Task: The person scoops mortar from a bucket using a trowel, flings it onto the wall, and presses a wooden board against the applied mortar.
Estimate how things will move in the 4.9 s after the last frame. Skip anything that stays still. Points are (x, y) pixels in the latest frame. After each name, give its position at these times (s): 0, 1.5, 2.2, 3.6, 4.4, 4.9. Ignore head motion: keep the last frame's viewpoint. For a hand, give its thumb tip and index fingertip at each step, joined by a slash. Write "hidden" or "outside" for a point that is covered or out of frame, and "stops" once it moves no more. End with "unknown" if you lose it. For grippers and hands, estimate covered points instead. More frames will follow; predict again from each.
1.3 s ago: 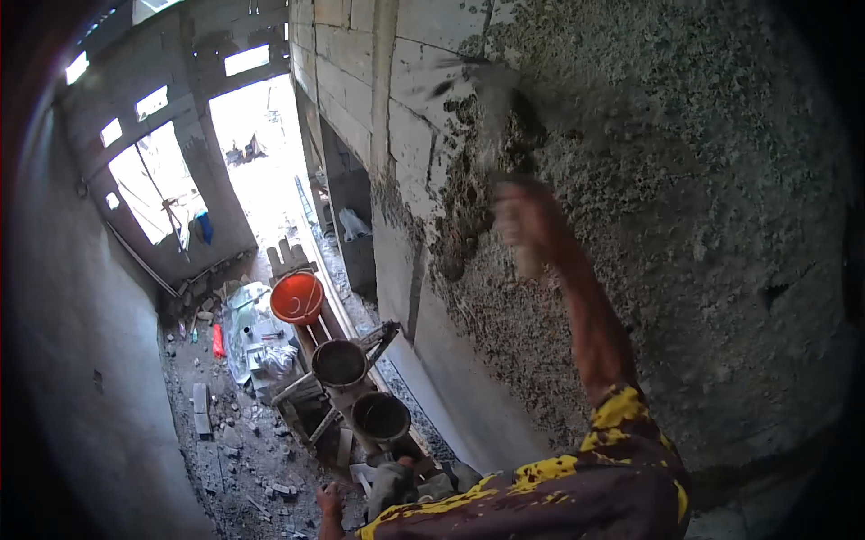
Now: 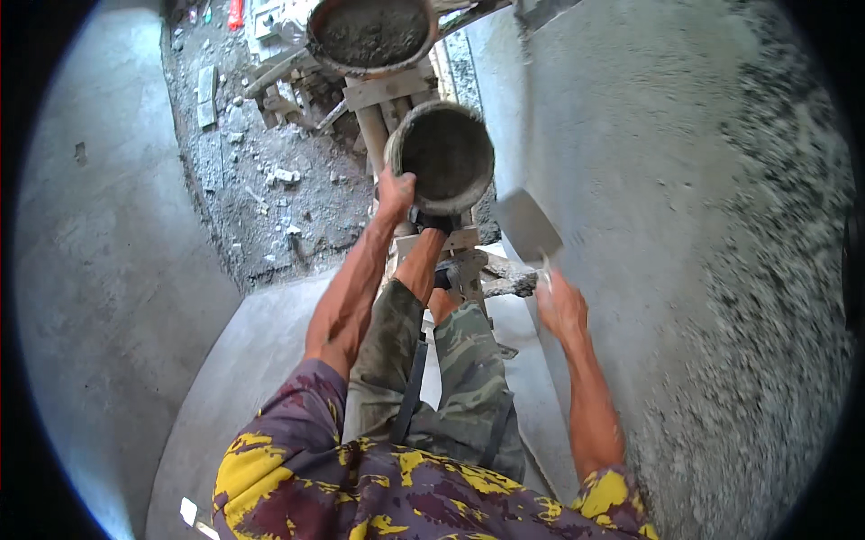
metal trowel with wooden handle: (531, 232) (455, 410) hidden (487, 439) (281, 351) hidden
left hand: (408, 174)/(408, 160) (342, 373)/(320, 319) (296, 344)/(290, 301) (389, 507)/(378, 480) (253, 381)/(227, 326) (218, 358)/(206, 312)
right hand: (545, 285)/(554, 280) (526, 457)/(558, 416) unknown

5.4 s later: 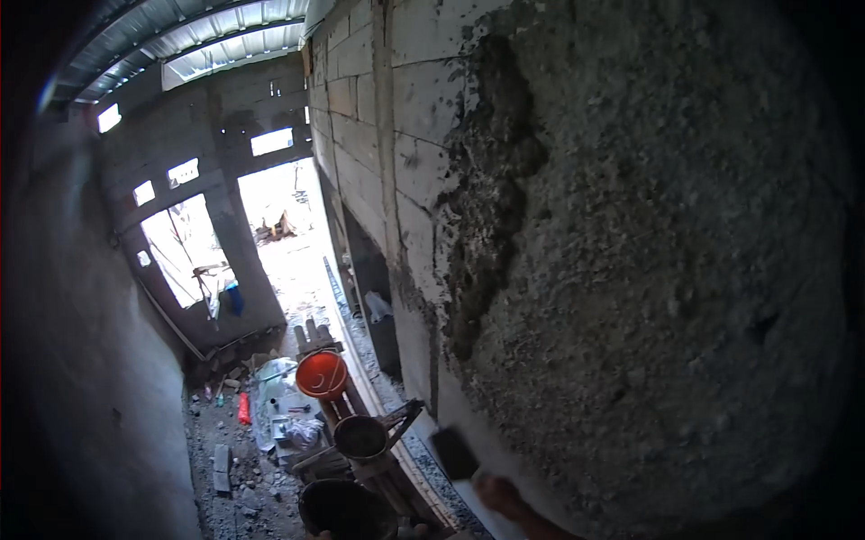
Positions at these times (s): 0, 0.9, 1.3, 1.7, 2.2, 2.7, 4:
metal trowel with wooden handle: (457, 455) (444, 493) (438, 510) (329, 459) (441, 125) (426, 483) (434, 473)
pale mortar-coated bucket: (346, 512) (439, 503) (417, 493) (362, 492) (297, 486) (376, 488) (423, 471)
left hand: (321, 521)/(312, 509) (419, 516)/(415, 495) (389, 514)/(384, 495) (340, 510)/(327, 494) (299, 514)/(286, 503) (352, 502)/(346, 483) (388, 492)/(387, 480)
right hand: (474, 477)/(478, 481) (454, 525)/(450, 519) (450, 517)/(457, 515) (368, 470)/(372, 460) (413, 212)/(417, 206) (454, 495)/(455, 489) (463, 494)/(472, 489)

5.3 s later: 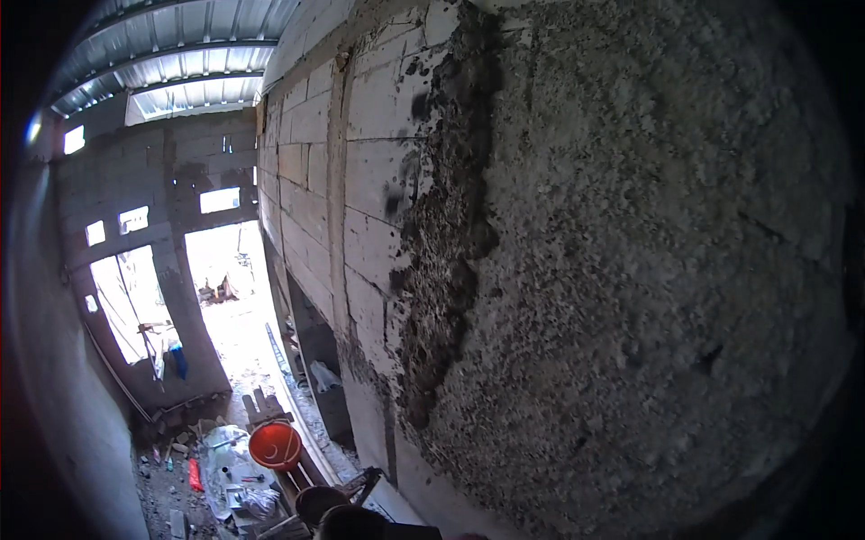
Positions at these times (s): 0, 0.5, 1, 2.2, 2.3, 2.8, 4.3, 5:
metal trowel with wooden handle: hidden hidden hidden hidden hidden hidden (413, 18) (336, 345)
pale mortar-coated bucket: (351, 525) (425, 536) (397, 524) (366, 481) (315, 501) (403, 528) (211, 450) (395, 495)
left hand: (348, 529)/(338, 512) outside/(399, 524) outside/(370, 520) (272, 536)/(267, 528) (308, 531)/(301, 519) outside/(379, 528) (208, 514)/(194, 501) (364, 522)/(356, 508)
right hand: outside/(444, 536) outside outside (385, 486)/(383, 476) (391, 522)/(389, 517) (447, 537)/(443, 537) (339, 124)/(335, 129) (418, 521)/(420, 515)

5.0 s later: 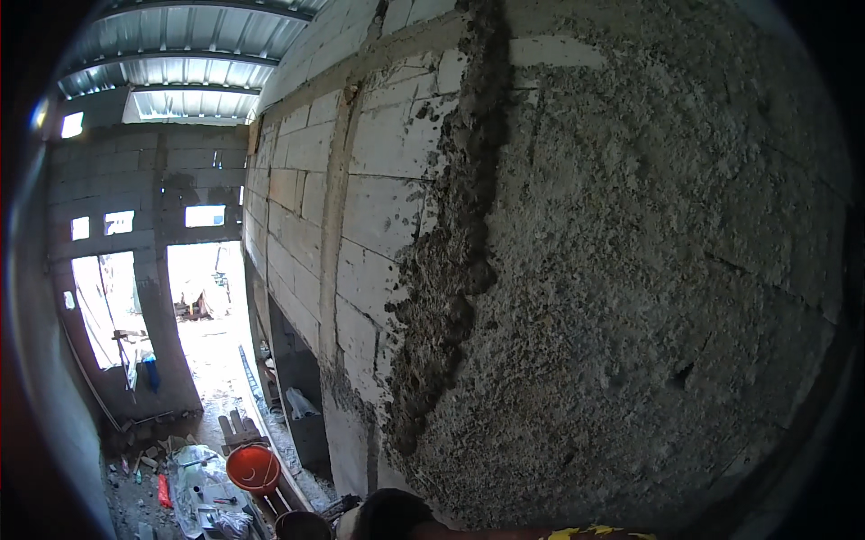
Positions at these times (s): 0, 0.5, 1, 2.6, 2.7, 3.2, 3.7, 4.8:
metal trowel with wooden handle: (353, 367) (332, 513) (418, 117) (238, 419) (197, 353) (441, 73) (403, 531) (388, 210)
pale mortar-coated bucket: (387, 517) (333, 505) (239, 480) (262, 462) (233, 450) (199, 441) (355, 534) (262, 487)
left hand: outside/(348, 529) (311, 535)/(305, 524) (227, 527)/(215, 517) (248, 506)/(232, 487) (220, 491)/(204, 474) (190, 481)/(176, 470) outside/(318, 532) (241, 514)/(230, 497)
right hand: outside/(412, 536) (370, 523)/(372, 522) (395, 166)/(387, 174) (282, 415)/(292, 419) (244, 349)/(255, 354) (441, 109)/(428, 126) outside (365, 262)/(363, 261)

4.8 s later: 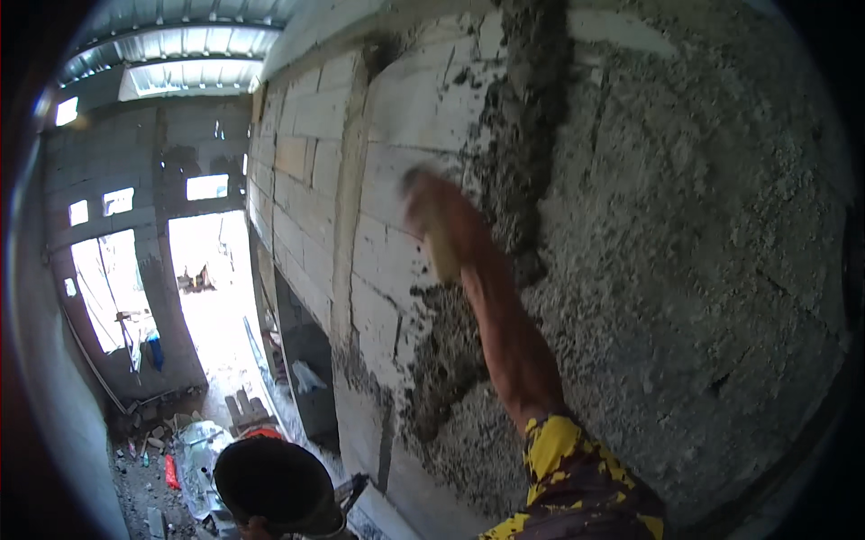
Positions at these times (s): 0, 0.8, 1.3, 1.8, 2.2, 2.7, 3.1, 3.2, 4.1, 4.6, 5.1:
metal trowel with wooden handle: (422, 196) (402, 487) outside (361, 529) (332, 508) (364, 519) (367, 518) (368, 517) (375, 514) (353, 522) outside
pale mortar-coated bucket: (276, 486) outside outside (355, 527) (343, 523) (353, 516) (361, 505) (364, 495) (377, 489) (350, 520) outside
left hand: (257, 517)/(243, 499) outside outside outside/(327, 528) (325, 539)/(316, 521) (337, 539)/(319, 522) (348, 530)/(334, 510) (350, 520)/(335, 498) (356, 519)/(345, 500) outside/(319, 528) outside
right hand: (395, 256)/(391, 253) outside outside (379, 539)/(382, 538) (350, 498)/(352, 496) (389, 518)/(391, 518) (375, 486)/(377, 485) (370, 506)/(367, 498) (378, 517)/(379, 526) outside outside

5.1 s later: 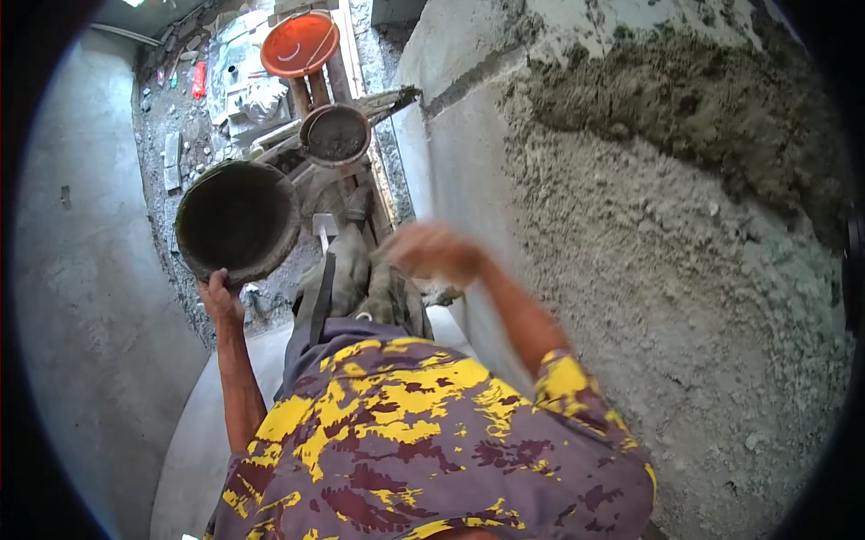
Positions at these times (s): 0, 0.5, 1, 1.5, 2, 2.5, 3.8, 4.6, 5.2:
metal trowel with wooden handle: (362, 262) (634, 201) (508, 302) (415, 179) (362, 146) (349, 158) (742, 162) (344, 147) (345, 151)
pale mortar-coated bucket: (238, 223) (260, 248) (256, 320) (210, 229) stops
left hand: (220, 264)/(215, 255) (252, 284)/(252, 281) (238, 348)/(239, 340) (326, 259)/(317, 252) (379, 279)/(360, 265) (370, 274)/(354, 262) (339, 284)/(328, 281) (369, 275)/(348, 263) (371, 273)/(351, 261)
right hand: (415, 262)/(400, 256) (611, 266)/(602, 256) (501, 323)/(505, 320) (423, 201)/(429, 203) (368, 151)/(376, 151) (358, 172)/(367, 170) (656, 201)/(652, 196) (355, 158)/(359, 155) (360, 164)/(367, 162)

